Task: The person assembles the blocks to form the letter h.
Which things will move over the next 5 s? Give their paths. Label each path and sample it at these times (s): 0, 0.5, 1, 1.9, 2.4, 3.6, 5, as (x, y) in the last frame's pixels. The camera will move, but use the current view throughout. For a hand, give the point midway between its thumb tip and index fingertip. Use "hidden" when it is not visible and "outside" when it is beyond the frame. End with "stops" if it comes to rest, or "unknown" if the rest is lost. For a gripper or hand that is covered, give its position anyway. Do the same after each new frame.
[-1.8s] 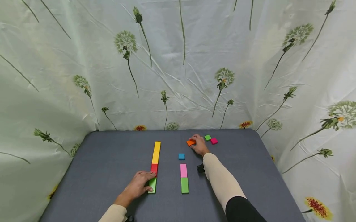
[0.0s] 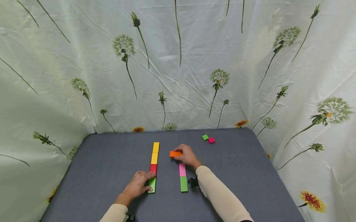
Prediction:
orange rectangular block: (176, 154) (167, 160) (164, 161) stops
blue square block: (181, 156) (181, 156) (181, 156) (181, 156) (181, 156) (180, 156) (173, 161)
right hand: (172, 156) (163, 161) (161, 164) (159, 163) (159, 162) (178, 157) (169, 162)

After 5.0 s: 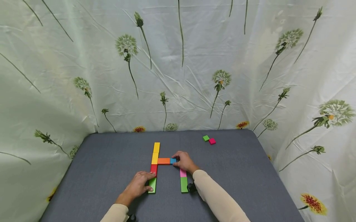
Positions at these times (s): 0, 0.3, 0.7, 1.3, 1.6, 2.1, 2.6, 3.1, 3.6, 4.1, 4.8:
green square block: (206, 138) (206, 138) (206, 138) (206, 138) (206, 138) (206, 139) (202, 144) (196, 149) (188, 154) (181, 158) (179, 160)
right hand: (170, 162) (170, 162) (170, 163) (190, 148) (201, 143) (203, 141) (200, 146) (194, 151) (185, 156) (178, 160) (176, 161)

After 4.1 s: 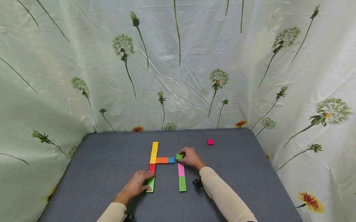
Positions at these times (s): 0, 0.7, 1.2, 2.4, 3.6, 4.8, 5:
magenta square block: (210, 142) (210, 142) (210, 142) (210, 142) (210, 142) (208, 144) (205, 147)
right hand: (177, 159) (174, 161) (174, 161) (174, 161) (207, 143) (206, 147) (203, 149)

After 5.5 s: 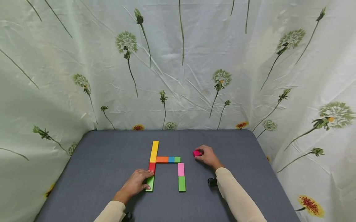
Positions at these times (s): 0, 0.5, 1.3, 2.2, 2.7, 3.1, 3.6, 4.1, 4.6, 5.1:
magenta square block: (197, 154) (188, 157) (185, 159) stops
right hand: (194, 155) (185, 160) (183, 161) (182, 161) (182, 161) (181, 162) (178, 182) stops

